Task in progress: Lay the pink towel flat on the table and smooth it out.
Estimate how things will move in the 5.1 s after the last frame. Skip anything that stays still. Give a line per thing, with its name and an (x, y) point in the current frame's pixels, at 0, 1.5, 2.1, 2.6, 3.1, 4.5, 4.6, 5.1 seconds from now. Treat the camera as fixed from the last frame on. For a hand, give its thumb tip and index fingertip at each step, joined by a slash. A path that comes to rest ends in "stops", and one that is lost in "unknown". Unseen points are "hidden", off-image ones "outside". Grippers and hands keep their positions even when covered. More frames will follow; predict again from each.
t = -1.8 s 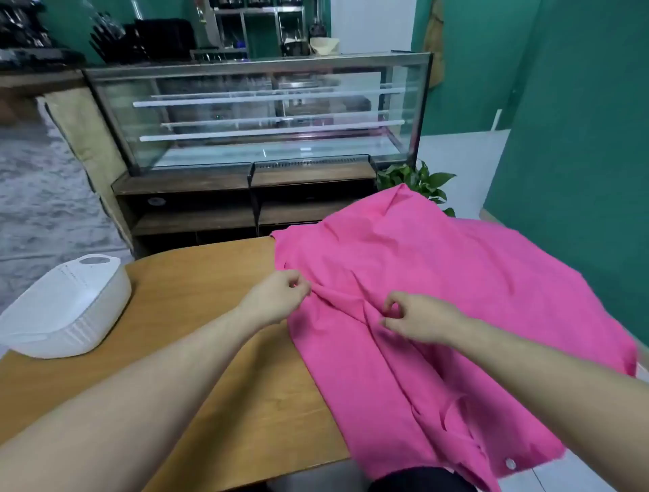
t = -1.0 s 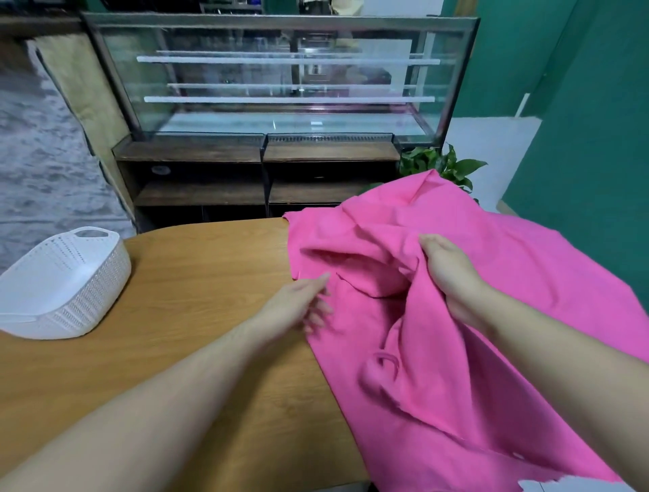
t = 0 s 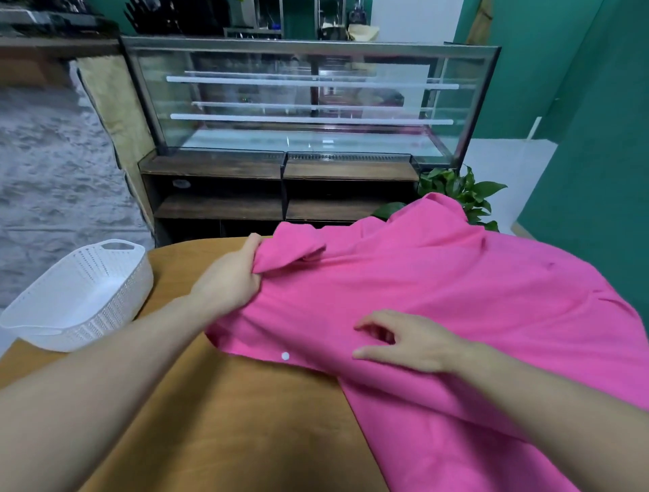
pink towel: (390, 294) (364, 268) (358, 275) (354, 277) (359, 293) (319, 317) (321, 317) (323, 327)
left hand: (254, 271)/(261, 250) (251, 258)/(264, 263) (235, 282)/(244, 235) (336, 345)/(332, 339) (268, 280)/(275, 287) (275, 310)/(265, 271) (326, 380)/(314, 282) (287, 307)/(319, 310)
right hand: (356, 354)/(356, 329) (342, 350)/(344, 320) (394, 311)/(397, 320) (297, 281)/(309, 309) (342, 358)/(349, 350) (325, 344)/(350, 363) (315, 334)/(335, 358) (371, 361)/(364, 328)

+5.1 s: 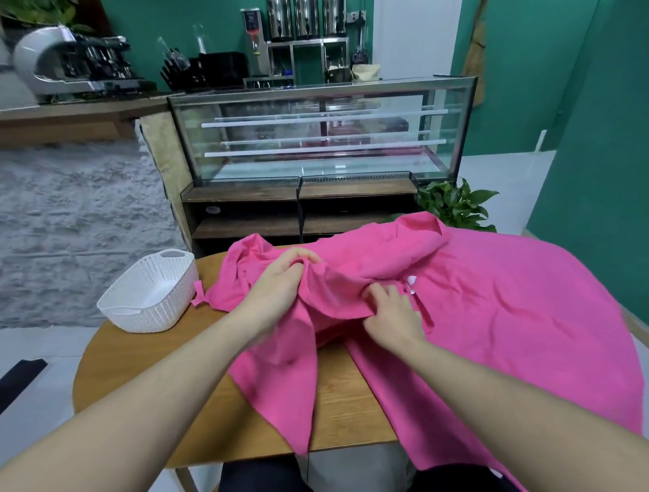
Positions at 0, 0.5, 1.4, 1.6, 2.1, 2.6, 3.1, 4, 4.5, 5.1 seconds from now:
pink towel: (330, 289) (345, 298) (386, 331) (390, 345) (364, 349) (339, 314) (324, 304) (311, 277) (318, 298) (331, 294)
left hand: (303, 268)/(324, 265) (285, 332)/(284, 301) (347, 381)/(299, 376) (350, 365)/(316, 405) (303, 316)/(310, 307) (276, 249)/(273, 248) (251, 264)/(245, 261) (249, 243)/(260, 208) (248, 276)/(254, 259) (307, 257)/(307, 254)
right hand: (370, 321)/(364, 299) (381, 322)/(387, 288) (485, 373)/(469, 379) (460, 417)/(484, 418) (406, 322)/(395, 315) (348, 262)/(340, 261) (301, 243)/(286, 227) (277, 201)/(273, 192) (290, 250)/(285, 236) (320, 239)/(331, 232)

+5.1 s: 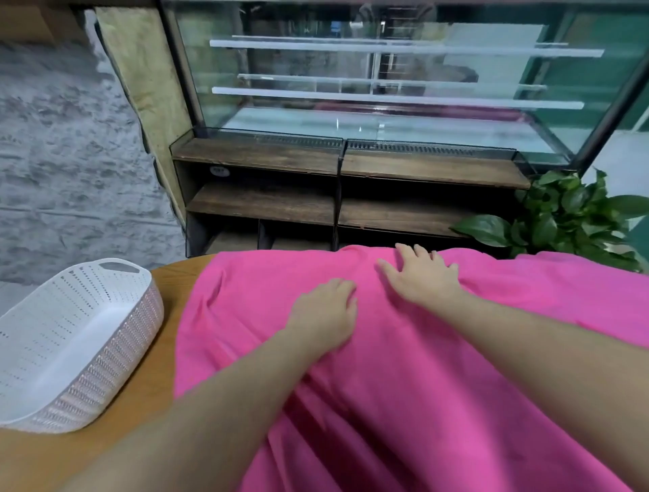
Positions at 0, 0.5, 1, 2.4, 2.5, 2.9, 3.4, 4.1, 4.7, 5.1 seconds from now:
pink towel: (390, 370) (403, 370) (435, 370) (465, 351) (463, 353) (465, 351) (450, 352) (431, 365) (396, 362) (371, 357)
left hand: (356, 298)/(355, 287) (350, 308)/(341, 290) (415, 246)/(399, 191) (468, 221)/(474, 215) (485, 226)/(457, 184) (446, 174)/(441, 183) (419, 250)/(418, 230) (354, 272)/(349, 249) (332, 265)/(326, 254) (231, 268)/(225, 266)
right hand: (381, 263)/(398, 248) (454, 278)/(477, 264) (420, 223)/(423, 224) (531, 194)/(545, 158) (507, 186)/(520, 158) (472, 252)/(464, 257) (526, 238)/(554, 238) (507, 275)/(497, 238) (375, 291)/(368, 271) (366, 283)/(363, 262)

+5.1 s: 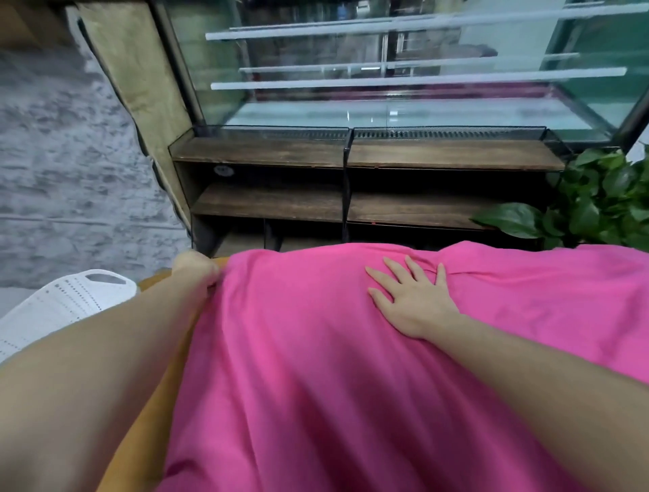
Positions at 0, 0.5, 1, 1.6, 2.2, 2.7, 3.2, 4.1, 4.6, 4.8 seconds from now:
pink towel: (380, 370) (373, 364) (348, 368) (342, 368) (394, 449) outside outside outside outside hidden
left hand: (226, 274)/(218, 273) (265, 257)/(271, 259) (195, 236)/(193, 219) (224, 236)/(239, 228) (326, 389)/(329, 379) outside outside outside outside outside
right hand: (372, 287)/(368, 263) (371, 286)/(368, 264) (318, 302)/(318, 282) (328, 286)/(320, 268) (387, 406)/(374, 361) outside (629, 445)/(585, 420) outside outside unknown

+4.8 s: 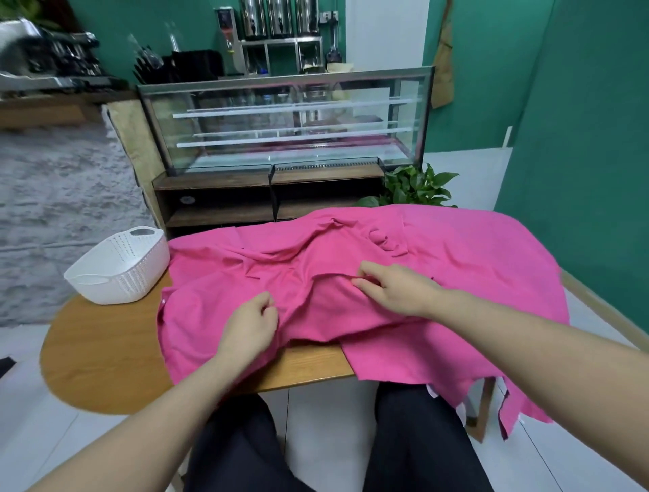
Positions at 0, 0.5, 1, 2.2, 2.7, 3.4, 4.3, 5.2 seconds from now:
pink towel: (314, 284) (319, 307) (307, 306) (310, 313) (314, 330) (313, 321) stops
left hand: (271, 309)/(268, 319) (245, 342)/(241, 337) (269, 374)/(249, 331) (142, 371)/(170, 342) (202, 412)/(215, 351) (165, 395)/(170, 370) (196, 398)/(188, 387) (178, 387)/(180, 384)
right hand: (350, 285)/(360, 282) (392, 320)/(399, 314) (379, 328)/(388, 326) (442, 354)/(449, 361) (419, 389)/(440, 361) (408, 345)/(398, 326) (428, 351)/(420, 330) (451, 326)/(444, 333)

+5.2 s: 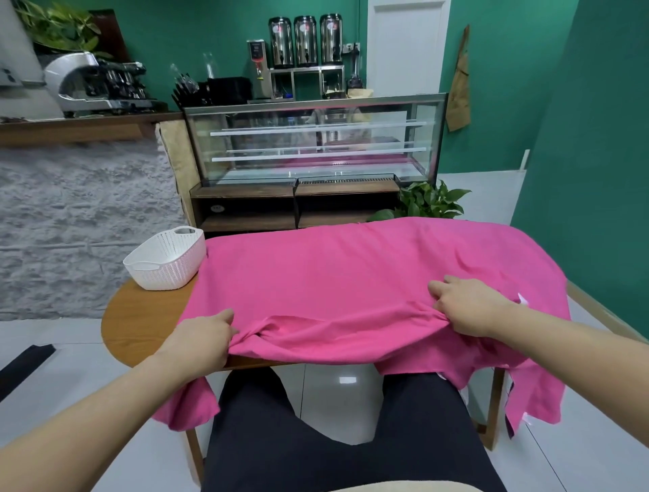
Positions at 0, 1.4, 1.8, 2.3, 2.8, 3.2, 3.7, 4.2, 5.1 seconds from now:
pink towel: (335, 296) (336, 299) (337, 298) (342, 303) (342, 312) (342, 313) (337, 299) (337, 300) (332, 303)
left hand: (223, 348)/(224, 346) (238, 355)/(225, 351) (216, 353)/(225, 344) (231, 370)/(226, 361) (257, 383)/(224, 369) (260, 314)/(258, 321) (263, 270)/(250, 271) (249, 255)/(252, 246) (262, 235)/(259, 241)
right hand: (453, 310)/(447, 318) (455, 324)/(452, 325) (450, 335)/(440, 318) (462, 338)/(454, 334) (442, 369)/(439, 346) (421, 320)/(439, 311) (407, 254)/(414, 251) (419, 245)/(417, 241) (383, 224)/(384, 224)

